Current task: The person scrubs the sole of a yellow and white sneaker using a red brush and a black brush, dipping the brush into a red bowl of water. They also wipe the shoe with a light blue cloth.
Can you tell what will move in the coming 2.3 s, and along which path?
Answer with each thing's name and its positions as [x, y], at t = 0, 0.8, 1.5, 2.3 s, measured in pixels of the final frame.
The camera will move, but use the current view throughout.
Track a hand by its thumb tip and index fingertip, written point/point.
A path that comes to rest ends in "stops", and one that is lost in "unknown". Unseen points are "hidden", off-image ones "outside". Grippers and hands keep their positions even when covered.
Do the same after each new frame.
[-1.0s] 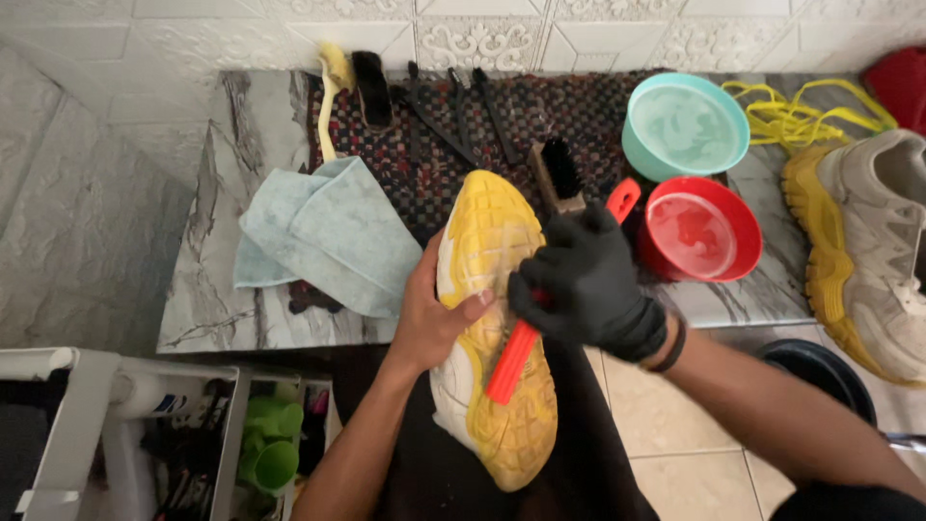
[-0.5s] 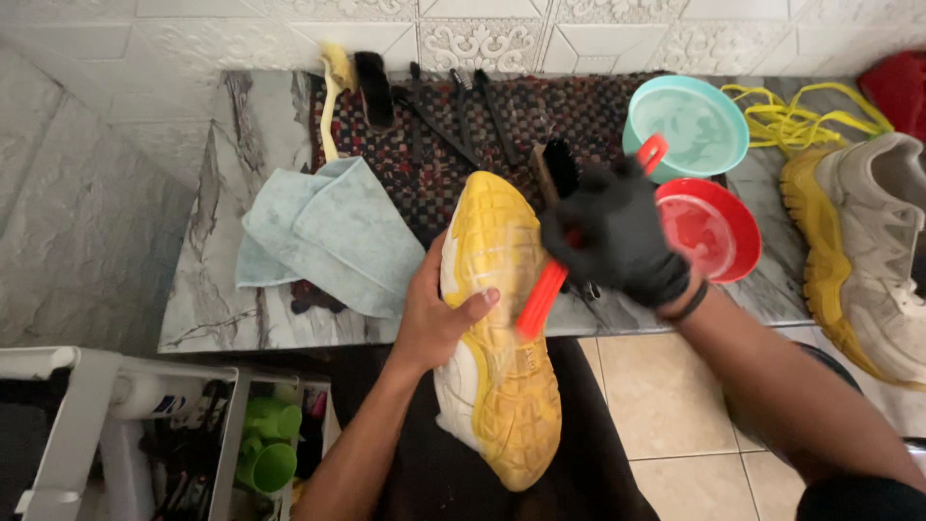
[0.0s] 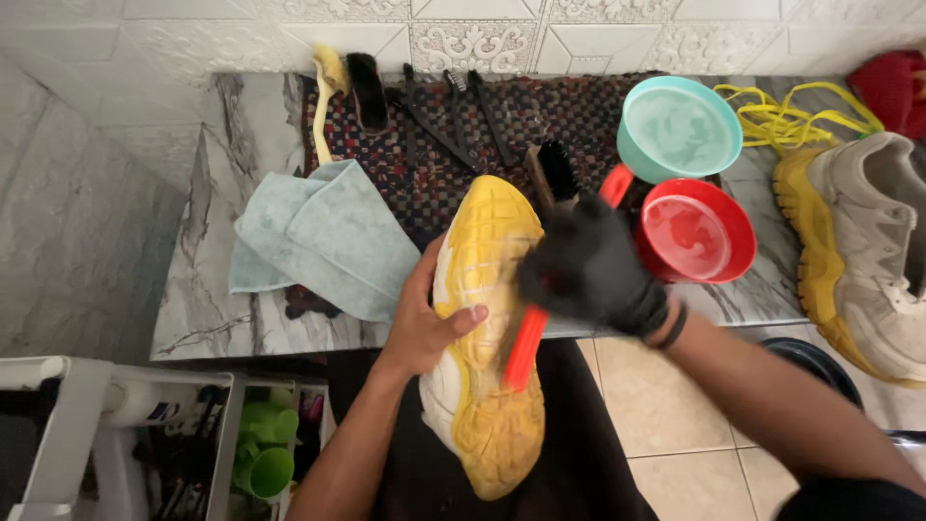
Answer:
red scrub brush: [561, 279] [584, 222] [592, 225] [571, 251]
left hand: [490, 313]/[468, 230] [450, 301]/[445, 231] [445, 305]/[446, 237] [453, 319]/[447, 243]
right hand: [525, 273]/[551, 280] [540, 216]/[567, 239] [545, 221]/[577, 239] [537, 229]/[558, 244]

